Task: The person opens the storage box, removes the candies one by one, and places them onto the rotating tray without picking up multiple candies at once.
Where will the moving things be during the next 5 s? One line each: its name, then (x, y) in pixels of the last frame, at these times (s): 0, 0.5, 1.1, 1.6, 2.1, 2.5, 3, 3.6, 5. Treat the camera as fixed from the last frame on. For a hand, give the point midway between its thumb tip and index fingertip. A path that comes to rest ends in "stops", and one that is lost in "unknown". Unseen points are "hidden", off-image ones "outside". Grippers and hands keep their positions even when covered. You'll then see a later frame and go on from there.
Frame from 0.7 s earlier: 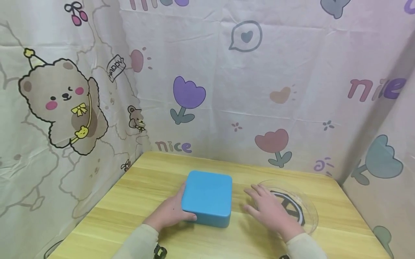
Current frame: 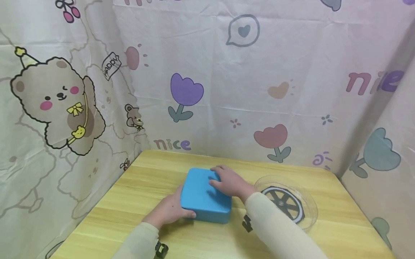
left hand: (186, 200) (186, 201) (188, 202) (189, 201) (191, 202) (191, 202) (190, 203) (190, 203) (185, 189)
right hand: (205, 177) (190, 171) (187, 173) (186, 172) (188, 176) (186, 175) (206, 173) (219, 174) (228, 181)

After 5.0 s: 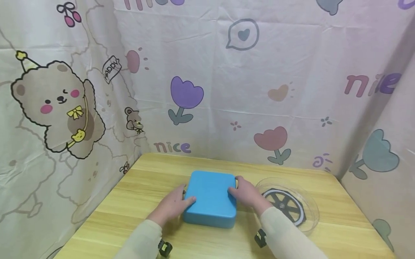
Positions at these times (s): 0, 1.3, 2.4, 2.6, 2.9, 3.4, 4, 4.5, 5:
blue box lid: (211, 193) (212, 192) (173, 184) (164, 188) (156, 194) (158, 197) (159, 200) (159, 201) (156, 200)
left hand: (185, 192) (190, 191) (151, 182) (142, 184) (139, 191) (144, 198) (145, 200) (152, 198) (174, 192)
right hand: (229, 183) (230, 189) (176, 192) (159, 204) (145, 216) (146, 216) (148, 220) (159, 210) (195, 197)

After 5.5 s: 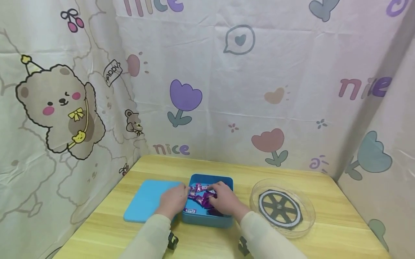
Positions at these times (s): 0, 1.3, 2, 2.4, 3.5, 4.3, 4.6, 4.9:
purple wrapped candy: hidden (209, 194) (212, 187) (234, 183) (278, 197) hidden hidden hidden
right hand: (204, 196) (205, 200) (207, 191) (230, 187) (277, 201) (271, 201) (256, 197) (241, 196)

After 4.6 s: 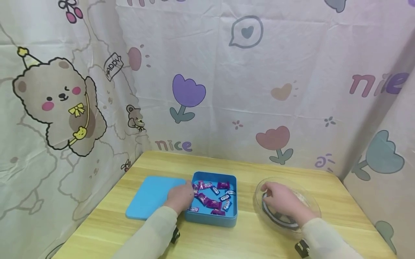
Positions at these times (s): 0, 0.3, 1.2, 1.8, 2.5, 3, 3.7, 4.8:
purple wrapped candy: (213, 204) (213, 204) (213, 204) (212, 203) (214, 198) (235, 186) (283, 189) (280, 195)
right hand: (260, 198) (245, 196) (211, 202) (209, 208) (211, 202) (233, 191) (282, 194) (280, 194)

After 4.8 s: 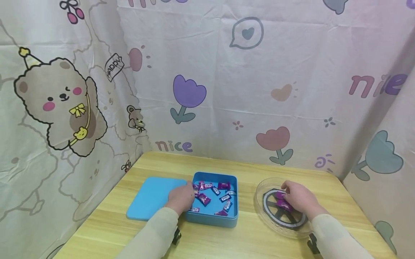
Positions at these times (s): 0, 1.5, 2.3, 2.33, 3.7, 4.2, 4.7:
purple wrapped candy: (221, 214) (221, 214) (217, 209) (217, 209) (221, 199) (228, 194) (247, 191)
right hand: (281, 195) (217, 207) (210, 216) (210, 216) (214, 204) (222, 198) (242, 195)

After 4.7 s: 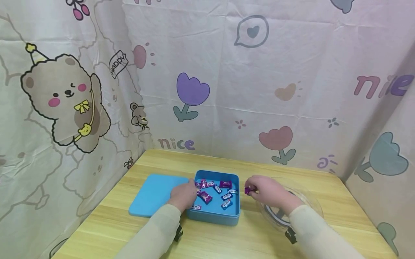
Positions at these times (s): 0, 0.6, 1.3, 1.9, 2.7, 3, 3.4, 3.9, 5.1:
purple wrapped candy: (249, 190) (270, 199) (277, 208) (277, 209) hidden hidden hidden (281, 210) (281, 210)
right hand: (244, 194) (266, 204) (275, 212) (274, 213) (258, 202) (247, 200) (233, 199) (219, 200) (200, 205)

